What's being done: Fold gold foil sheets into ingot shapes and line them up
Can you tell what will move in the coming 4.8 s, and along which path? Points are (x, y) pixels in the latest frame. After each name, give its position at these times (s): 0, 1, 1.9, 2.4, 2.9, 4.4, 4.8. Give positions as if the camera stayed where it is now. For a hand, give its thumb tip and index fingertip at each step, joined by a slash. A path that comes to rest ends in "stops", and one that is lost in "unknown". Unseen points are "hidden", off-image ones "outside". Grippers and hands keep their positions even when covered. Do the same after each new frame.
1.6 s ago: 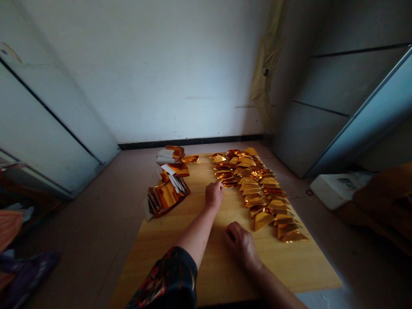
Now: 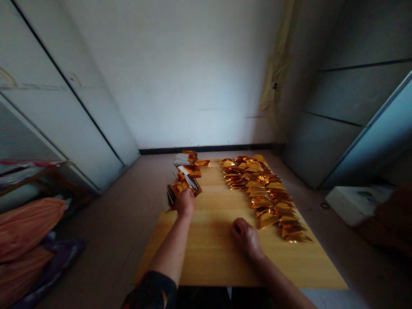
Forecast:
gold foil sheet with white back: hidden (187, 188) (217, 198) (220, 219) (221, 219) (219, 206) (220, 208)
left hand: (190, 191)/(193, 194) (190, 189)/(191, 192) (215, 211)/(215, 209) (215, 237)/(212, 246) (223, 234)/(224, 221) (210, 207)/(211, 198) (214, 210)/(209, 195)
right hand: (234, 226)/(234, 232) (234, 226)/(234, 232) (231, 200)/(229, 195) (228, 207)/(226, 198) (229, 208)/(230, 198) unknown

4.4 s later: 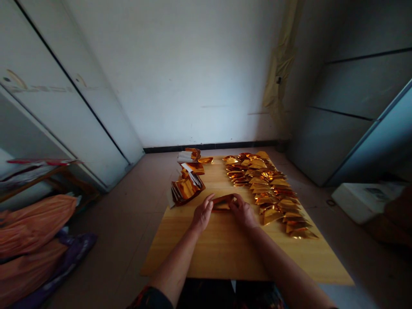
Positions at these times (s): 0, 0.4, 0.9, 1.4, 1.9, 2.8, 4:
left hand: (213, 203)/(214, 195) (217, 206)/(212, 191) (214, 209)/(216, 198) (214, 209)/(217, 205) (215, 208)/(216, 206) (217, 210)/(220, 203) (215, 211)/(220, 202)

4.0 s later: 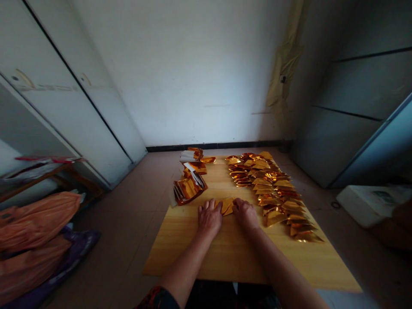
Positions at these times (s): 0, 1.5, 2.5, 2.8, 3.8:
right hand: (236, 206)/(234, 205) (234, 212)/(236, 208) (228, 213)/(225, 213) (230, 212)/(225, 213) (233, 206)/(230, 204)

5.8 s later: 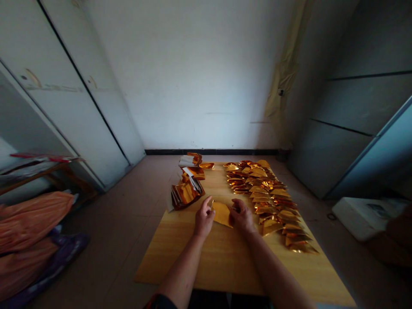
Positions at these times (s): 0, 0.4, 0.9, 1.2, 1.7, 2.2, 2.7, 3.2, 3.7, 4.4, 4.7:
left hand: (213, 211)/(212, 197) (212, 212)/(215, 207) (212, 213)/(217, 210) (213, 212)/(218, 210) (213, 218)/(215, 216) (211, 212)/(212, 211) (212, 211)/(213, 209) (212, 211)/(212, 210) stops
right hand: (231, 209)/(231, 201) (221, 228)/(221, 223) (220, 228)/(222, 222) (225, 222)/(222, 220) (226, 219)/(223, 221) (229, 211)/(229, 207) (229, 212)/(230, 207) (228, 211)/(229, 213) (227, 213)/(229, 213) (234, 214)/(231, 212) (236, 214)/(231, 207)

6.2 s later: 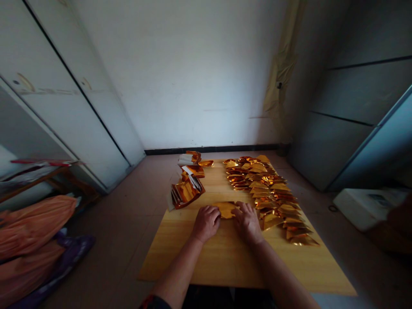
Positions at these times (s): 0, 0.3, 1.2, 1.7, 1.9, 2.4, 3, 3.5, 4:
left hand: (218, 218)/(222, 217) (218, 218)/(221, 217) (216, 213)/(218, 217) (214, 212)/(216, 214) (212, 212)/(214, 213) (212, 212)/(214, 213) (214, 209)/(212, 210) (214, 209)/(212, 210) (214, 210)/(216, 209)
right hand: (236, 216)/(231, 213) (234, 216)/(230, 216) (233, 210)/(234, 212) (230, 207)/(232, 207) (230, 207)/(232, 206) (230, 207)/(232, 206) (232, 207)/(232, 206) (232, 208)/(234, 204) (229, 206)/(229, 207)

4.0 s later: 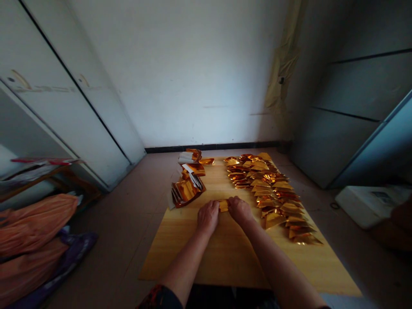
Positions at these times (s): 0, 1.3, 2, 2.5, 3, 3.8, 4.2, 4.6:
gold foil sheet with white back: (223, 206) (225, 206) (225, 207) (225, 210) (223, 210) (224, 213) (224, 215) (224, 216)
left hand: (215, 208)/(217, 208) (212, 211)/(217, 210) (218, 214)/(218, 215) (217, 216)/(217, 216) (216, 215)/(215, 200) (213, 219)/(218, 217) (211, 225)/(219, 223) (213, 229)/(218, 225)
right hand: (230, 204)/(230, 205) (239, 206)/(233, 205) (239, 210)/(234, 211) (237, 210)/(234, 201) (238, 208)/(234, 210) (237, 217)/(232, 216) (236, 219)/(234, 220) (236, 221)/(233, 221)

